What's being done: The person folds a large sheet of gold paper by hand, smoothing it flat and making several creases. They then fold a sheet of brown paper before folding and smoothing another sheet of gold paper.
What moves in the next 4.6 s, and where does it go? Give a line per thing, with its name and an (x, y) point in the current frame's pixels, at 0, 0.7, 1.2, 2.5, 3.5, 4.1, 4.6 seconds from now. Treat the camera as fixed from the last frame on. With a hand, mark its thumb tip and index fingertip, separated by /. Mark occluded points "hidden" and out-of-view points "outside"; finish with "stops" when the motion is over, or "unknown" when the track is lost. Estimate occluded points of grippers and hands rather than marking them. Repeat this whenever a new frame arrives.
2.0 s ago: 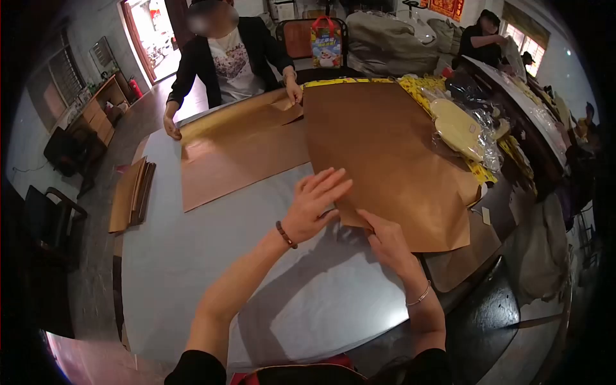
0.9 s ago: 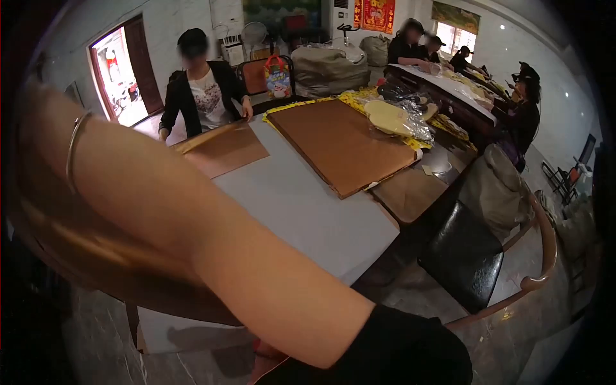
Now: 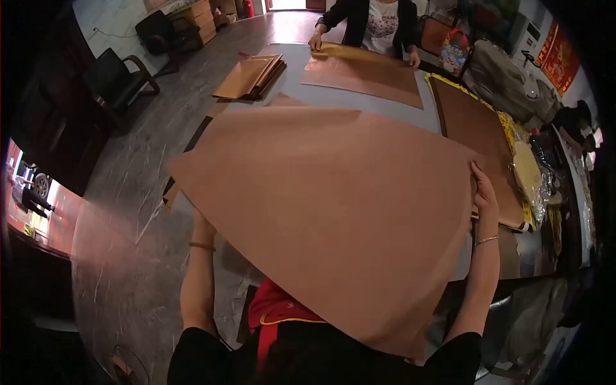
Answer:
large gold paper sheet with brown back: (332, 207) (328, 186) (320, 183) (337, 221) (280, 222) (284, 188) (295, 170)
left hand: (200, 192)/(208, 183) (247, 187)/(227, 168) (292, 253)/(300, 228) (311, 309)/(330, 305) (188, 243)/(198, 240) (197, 177)/(206, 171) (227, 143)/(230, 151)
right hand: (473, 161)/(464, 160) (456, 200)/(451, 196) (428, 190)/(419, 191) (460, 231)/(457, 229) (418, 333)/(423, 319) (421, 162)/(419, 165) (378, 137)/(378, 142)

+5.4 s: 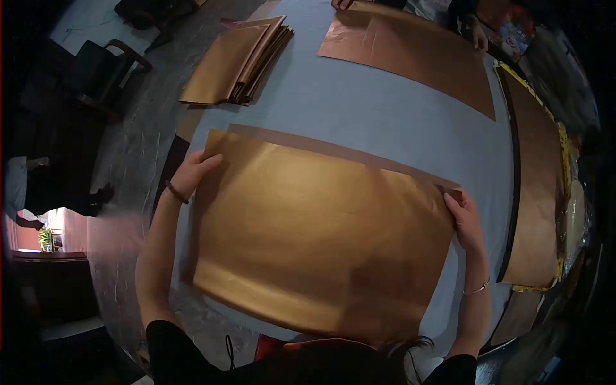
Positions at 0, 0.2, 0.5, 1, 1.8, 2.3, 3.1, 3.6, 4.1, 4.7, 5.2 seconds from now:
large gold paper sheet with brown back: (318, 236) (318, 230) (324, 223) (327, 219) (341, 220) (350, 228) (353, 225) (354, 228) (343, 221) (309, 217) (304, 214)
left hand: (221, 158)/(226, 157) (230, 137)/(236, 137) (237, 132)/(239, 133) (237, 129)/(239, 129) (229, 130)/(228, 137) (219, 131)/(213, 141) (218, 133)/(215, 138) (220, 134)/(217, 138) (227, 134)/(226, 137) (229, 133)/(228, 133) (227, 131)/(219, 116)
right hand: (448, 194)/(442, 192) (449, 195)/(443, 194) (454, 192)/(448, 190) (457, 191)/(453, 193) (456, 192)/(452, 195) (456, 193)/(454, 195) (459, 198)/(466, 194) (461, 198)/(464, 195) (460, 198)/(458, 191) stops

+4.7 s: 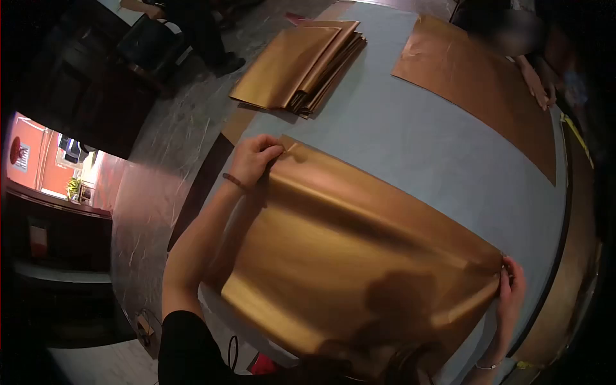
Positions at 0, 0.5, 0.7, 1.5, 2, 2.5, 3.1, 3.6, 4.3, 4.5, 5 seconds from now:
large gold paper sheet with brown back: (351, 265) (347, 260) (347, 261) (349, 260) (357, 266) (391, 281) (396, 282) (395, 283) (383, 274) (375, 270) (362, 264)
left hand: (280, 147)/(280, 146) (279, 145)/(272, 125) (279, 146)/(273, 126) (282, 146)/(277, 141) (280, 145)/(280, 143) (274, 144)/(278, 143) (270, 140)/(271, 142) (271, 141)/(274, 142) (279, 144)/(280, 140) (279, 147)/(283, 142) (281, 149)/(285, 143)
right hand: (507, 271)/(504, 260) (507, 271)/(505, 260) (507, 271)/(506, 259) (505, 273)/(505, 260) (505, 271)/(506, 260) (507, 271)/(507, 261) (507, 273)/(514, 268) (505, 276)/(511, 272) (502, 275)/(502, 270) (502, 274)/(503, 262) (485, 271)/(477, 250)

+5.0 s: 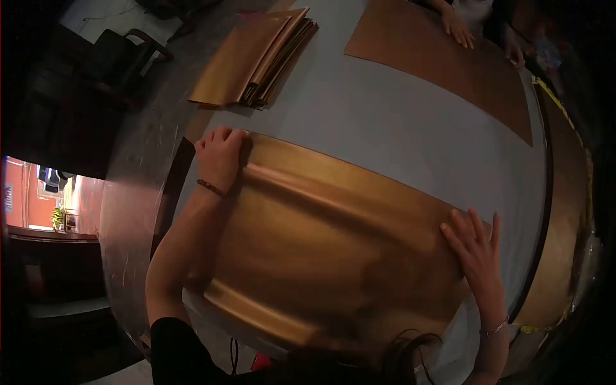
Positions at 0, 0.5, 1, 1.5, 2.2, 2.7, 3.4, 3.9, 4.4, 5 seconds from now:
large gold paper sheet with brown back: (332, 245) (338, 249) (336, 248) (333, 246) (342, 269) (395, 360) (375, 343) (390, 348) (383, 344) (392, 346)
left hand: (240, 144)/(243, 136) (261, 142)/(262, 134) (330, 223)/(338, 184) (328, 218)/(333, 186) (336, 184)/(333, 168) outside (322, 373)/(325, 372) (318, 364)/(325, 367) (312, 365)/(321, 366) outside
right hand: (466, 239)/(453, 217) (456, 244)/(440, 223) (456, 243)/(441, 223) (403, 238)/(411, 206) (398, 241)/(422, 196) unknown

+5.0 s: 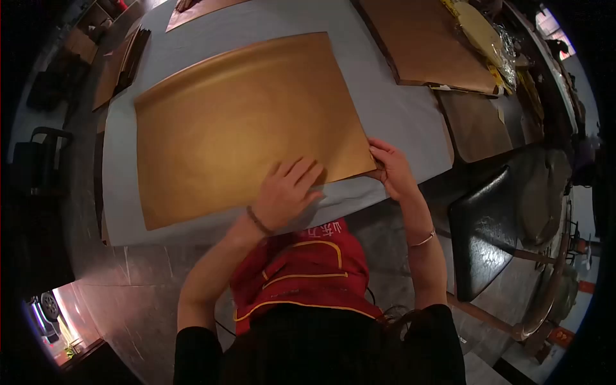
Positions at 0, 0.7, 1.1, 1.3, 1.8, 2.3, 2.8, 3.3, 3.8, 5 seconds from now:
large gold paper sheet with brown back: (250, 127) (259, 124) (260, 124) (261, 124) stops
left hand: (316, 195)/(320, 166) (359, 174)/(365, 152) (359, 171)/(362, 154) (357, 167)/(360, 153) (351, 162)/(356, 153) (350, 164)/(362, 150) (352, 167)/(363, 157) (354, 170)/(362, 160) stops
right hand: (372, 145)/(361, 140) (373, 147)/(361, 140) (373, 148)/(362, 140) (374, 148)/(362, 140) (372, 157)/(367, 142) (373, 161)/(372, 143) (378, 166)/(377, 150) (381, 168)/(381, 153) (381, 168)/(380, 155) (380, 170)/(376, 158)

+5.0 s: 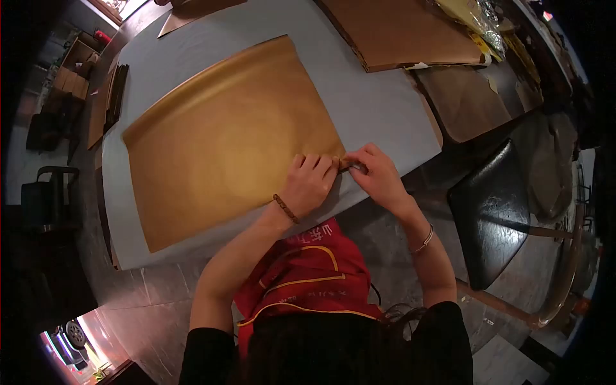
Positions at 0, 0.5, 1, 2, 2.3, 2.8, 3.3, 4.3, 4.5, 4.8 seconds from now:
large gold paper sheet with brown back: (231, 141) (223, 140) (222, 142) (215, 148) (208, 151) (199, 157) (191, 168) (179, 180) (177, 184) (176, 189)
left hand: (329, 173)/(333, 161) (328, 174)/(332, 160) (292, 184)/(295, 170) (261, 205)/(266, 190) (261, 207)/(264, 190) (216, 211)/(213, 195) (185, 220)/(181, 203) (150, 244)/(146, 233) (148, 245)/(144, 237) (144, 245)/(143, 242)
right hand: (355, 168)/(349, 155) (351, 166)/(346, 159) (348, 167)/(344, 161) (349, 171)/(344, 165) (305, 184)/(300, 172) (279, 194)/(268, 170) (273, 204)/(264, 172) (244, 224)/(227, 203) stops

